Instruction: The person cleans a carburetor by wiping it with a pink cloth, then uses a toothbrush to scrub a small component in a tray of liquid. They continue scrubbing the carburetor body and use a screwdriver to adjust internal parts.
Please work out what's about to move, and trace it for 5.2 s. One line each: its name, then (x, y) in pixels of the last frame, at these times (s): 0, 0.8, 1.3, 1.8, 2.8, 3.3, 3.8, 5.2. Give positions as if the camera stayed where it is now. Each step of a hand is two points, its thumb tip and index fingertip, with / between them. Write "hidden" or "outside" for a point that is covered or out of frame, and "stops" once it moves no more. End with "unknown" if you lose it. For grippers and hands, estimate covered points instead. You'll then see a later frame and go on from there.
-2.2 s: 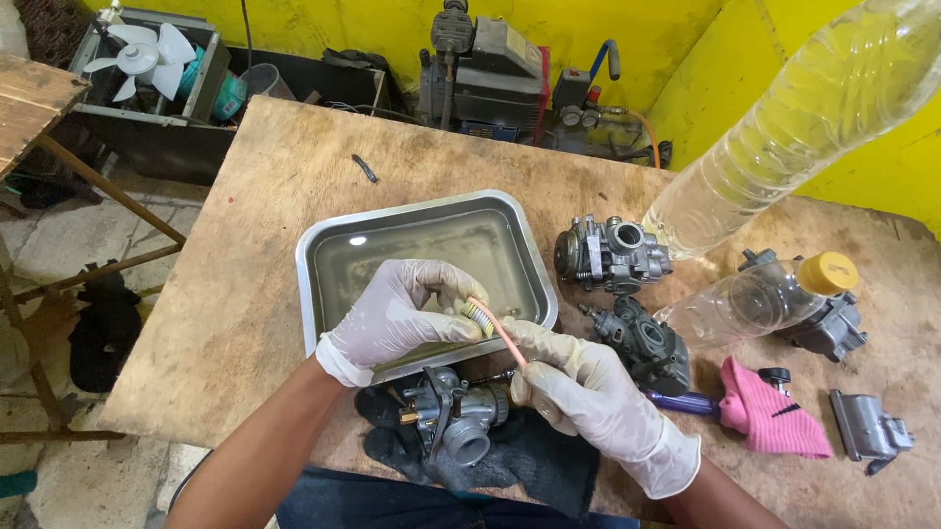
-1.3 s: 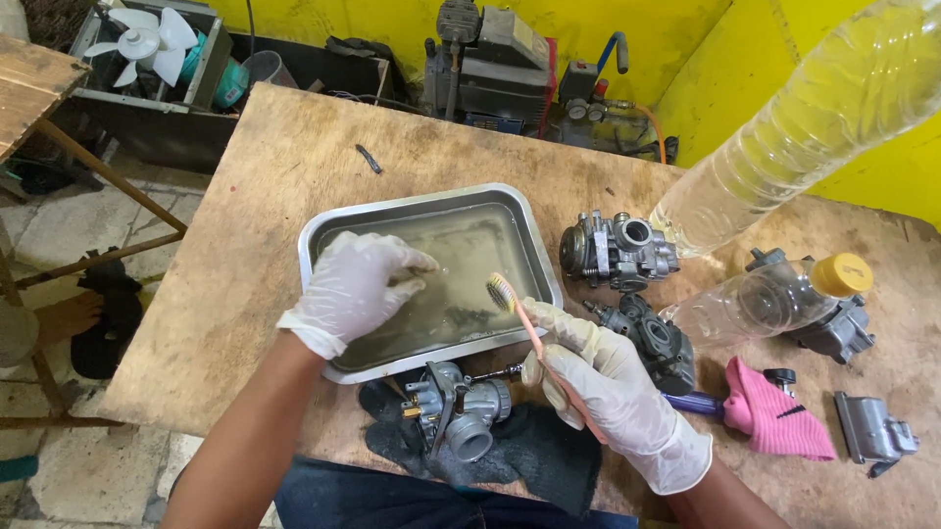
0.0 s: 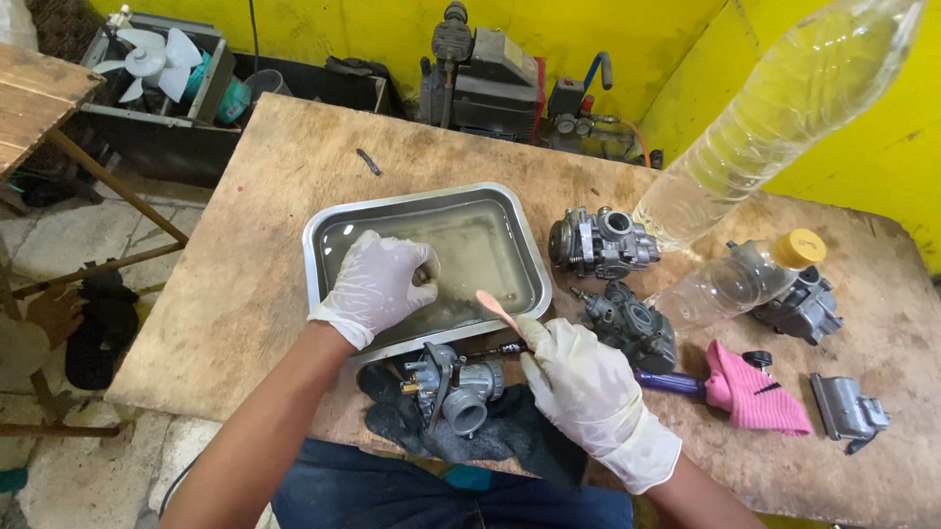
pink toothbrush: (518, 328) (564, 408) (620, 506) outside stops
open grey carburetor body: (451, 391) (451, 391) (451, 391) (451, 391) (451, 391) (451, 391) (410, 380) (514, 376)
small brass jet: (425, 275) (443, 297) (472, 304) (488, 284) hidden hidden hidden (513, 355)
left hand: (425, 283)/(430, 284) (461, 307)/(440, 289) (468, 310)/(458, 314) (470, 288)/(436, 228) (392, 236)/(371, 201) (340, 228)/(326, 202) (376, 356)/(375, 334) (559, 432)/(509, 341)
right hand: (531, 353)/(520, 312) (460, 298)/(447, 291) (470, 301)/(463, 295) (486, 272)/(489, 296) (513, 347)/(514, 385) (482, 322)/(470, 328) (408, 381)/(392, 366) (537, 358)/(523, 360)

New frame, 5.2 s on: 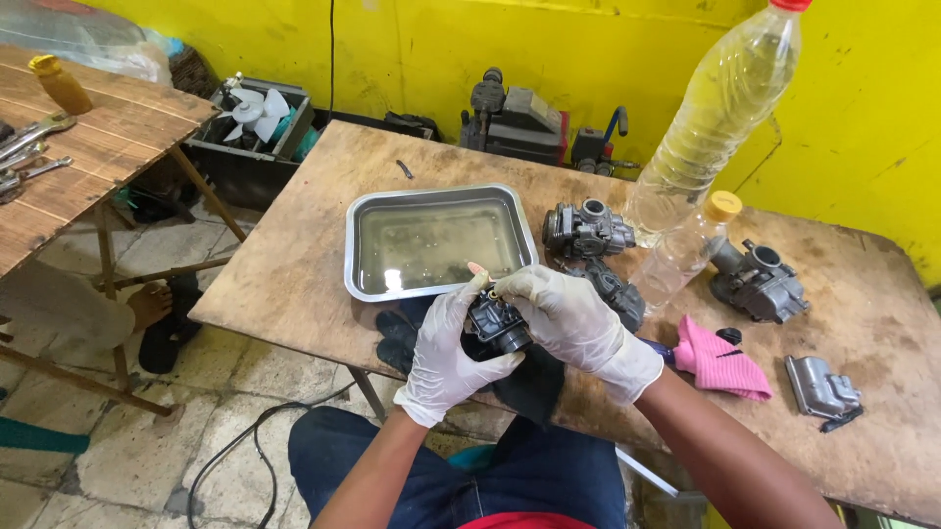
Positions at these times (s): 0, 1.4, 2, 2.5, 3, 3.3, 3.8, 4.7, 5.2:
blue and red screwdriver: (660, 351) (660, 351) (660, 351) (660, 351) (660, 351) (660, 351) (660, 351) (660, 351) (634, 343)
right hand: (509, 293)/(498, 294) (511, 306)/(501, 301) (502, 313)/(513, 311) (491, 285)/(519, 308) (504, 308)/(520, 296) (520, 306)/(538, 303) (507, 306)/(522, 298) (511, 286)/(498, 288) (484, 305)/(523, 305)

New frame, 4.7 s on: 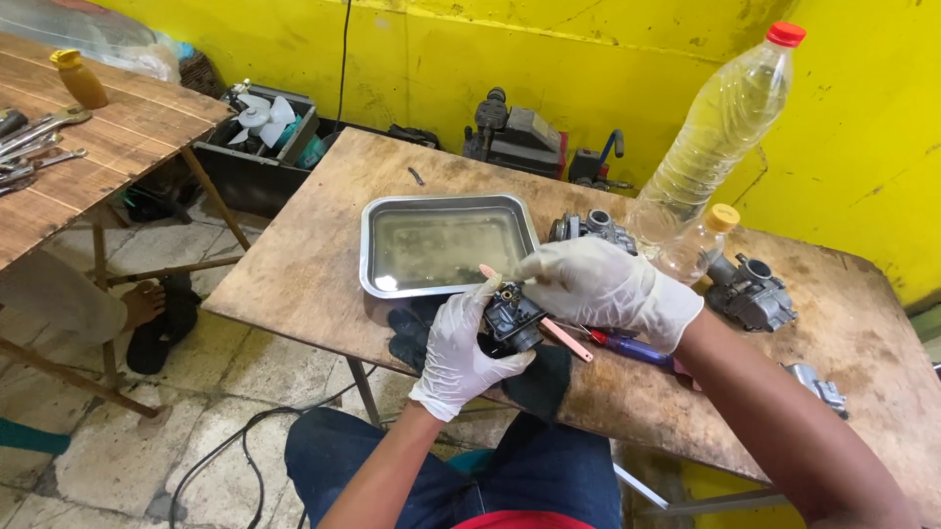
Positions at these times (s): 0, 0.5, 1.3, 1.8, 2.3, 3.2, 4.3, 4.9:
blue and red screwdriver: (620, 344) (613, 341) (605, 338) (598, 347) (599, 351) (610, 354) stops
left hand: (535, 356)/(497, 276) (535, 357)/(500, 276) (533, 352)/(495, 273) (530, 347)/(487, 269) (529, 344)/(488, 272) (529, 341)/(478, 265) stops
right hand: (527, 282)/(514, 284) (500, 301)/(536, 302) (620, 363)/(626, 343) (601, 360)/(608, 345) (600, 362)/(602, 344) (615, 370)/(619, 360) (603, 360)/(600, 346) (527, 289)/(524, 280)

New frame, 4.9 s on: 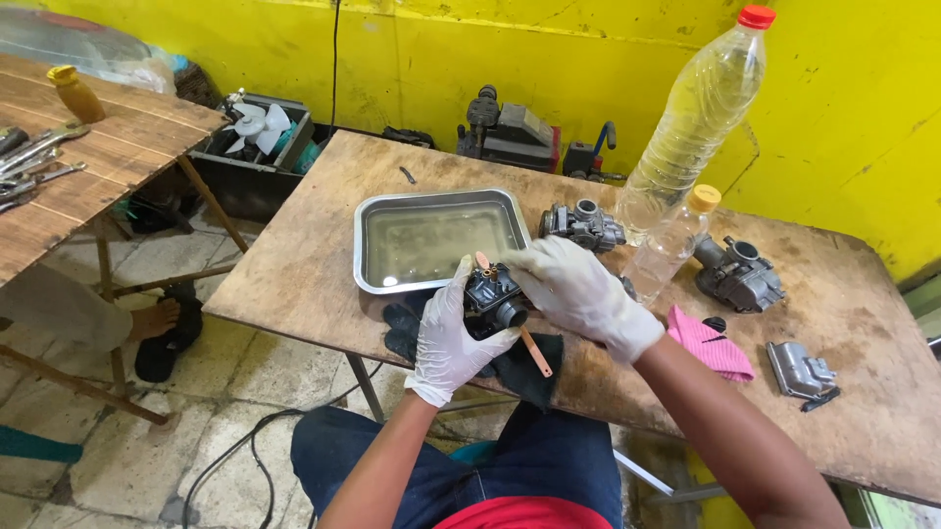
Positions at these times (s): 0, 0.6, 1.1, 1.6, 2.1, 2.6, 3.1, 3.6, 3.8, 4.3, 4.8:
blue and red screwdriver: (604, 341) (609, 342) (609, 342) (609, 342) (609, 342) (599, 346) (591, 349) (605, 351) (563, 368) (551, 380) (546, 378)
left hand: (521, 336)/(468, 256) (526, 336)/(468, 259) (523, 335)/(467, 260) (523, 334)/(466, 259) (525, 337)/(467, 260) (521, 336)/(463, 259) (523, 340)/(452, 253) (473, 339)/(426, 269) (525, 367)/(513, 306) (545, 362)/(558, 325) (526, 358)/(548, 364)
right hand: (515, 280)/(512, 271) (493, 276)/(499, 264) (506, 260)/(501, 256) (499, 273)/(513, 270) (495, 273)/(495, 269) (562, 321)/(573, 318) (594, 351)/(595, 343) (592, 342)/(579, 334) (554, 368)/(541, 361) (545, 385)/(533, 372) (536, 380)/(520, 344)

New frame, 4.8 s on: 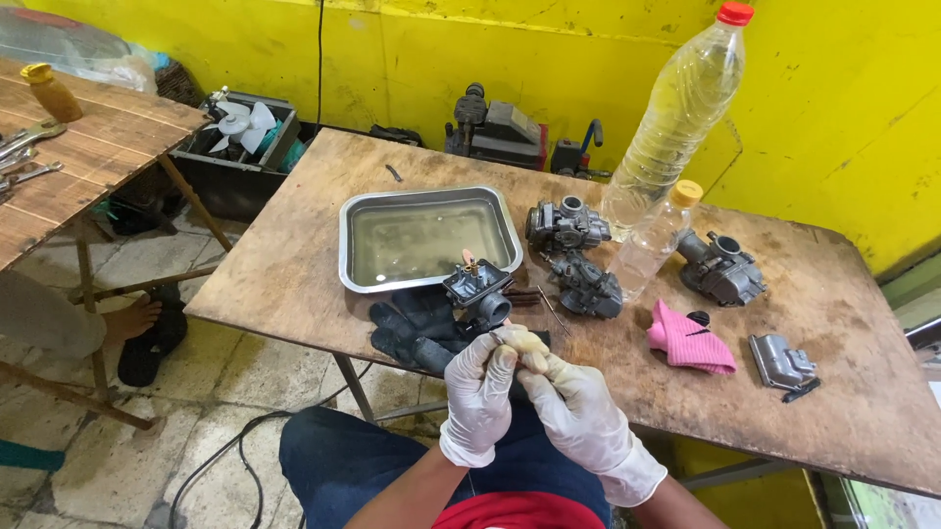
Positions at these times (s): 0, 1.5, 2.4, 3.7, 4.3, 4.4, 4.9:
blue and red screwdriver: (529, 370) (536, 347) (508, 362) (597, 286) (549, 191) (548, 195) (538, 198)
left hand: (511, 351)/(533, 357) (500, 356)/(513, 349) (404, 316)/(391, 261) (428, 305)/(457, 236) (515, 315)/(478, 245) (517, 317)/(482, 252) (525, 325)/(487, 257)
right hand: (522, 374)/(506, 338) (532, 358)/(521, 335) (526, 384)/(509, 354) (618, 299)/(637, 257) (546, 184)/(581, 115) (541, 188)/(572, 125) (531, 189)/(561, 130)

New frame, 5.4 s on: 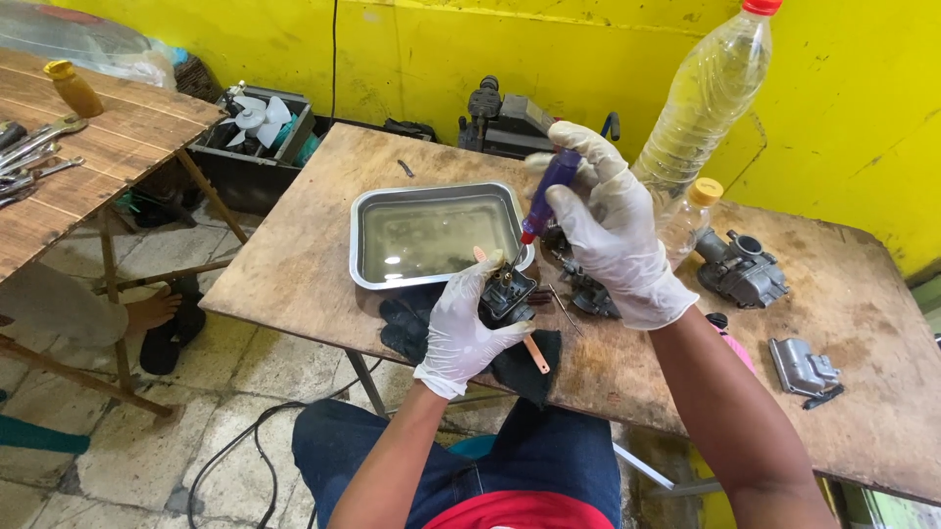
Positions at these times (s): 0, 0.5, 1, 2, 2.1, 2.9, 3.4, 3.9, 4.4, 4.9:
open grey carburetor body: (506, 295) (511, 299) (509, 300) (511, 300) (509, 298) (500, 296) (460, 300) (457, 304) (453, 307) (450, 309)
blue and red screwdriver: (545, 201) (540, 207) (532, 216) (540, 215) (537, 217) (530, 223) (588, 287) (537, 346) (507, 347) (547, 313)
left hand: (537, 328)/(500, 258) (541, 334)/(510, 258) (537, 331)/(515, 266) (535, 334)/(518, 274) (532, 327)/(513, 270) (535, 325)/(496, 248) (487, 316)/(440, 256) (476, 320)/(437, 258) (462, 327)/(425, 264) (458, 331)/(430, 275)
right hand: (538, 184)/(554, 119) (536, 163)/(542, 127) (552, 158)/(544, 135) (551, 143)/(528, 188) (531, 151)/(540, 194) (494, 162)/(511, 202) (578, 298)/(566, 284) (512, 378)/(500, 354) (521, 354)/(512, 332) (548, 329)/(546, 308)

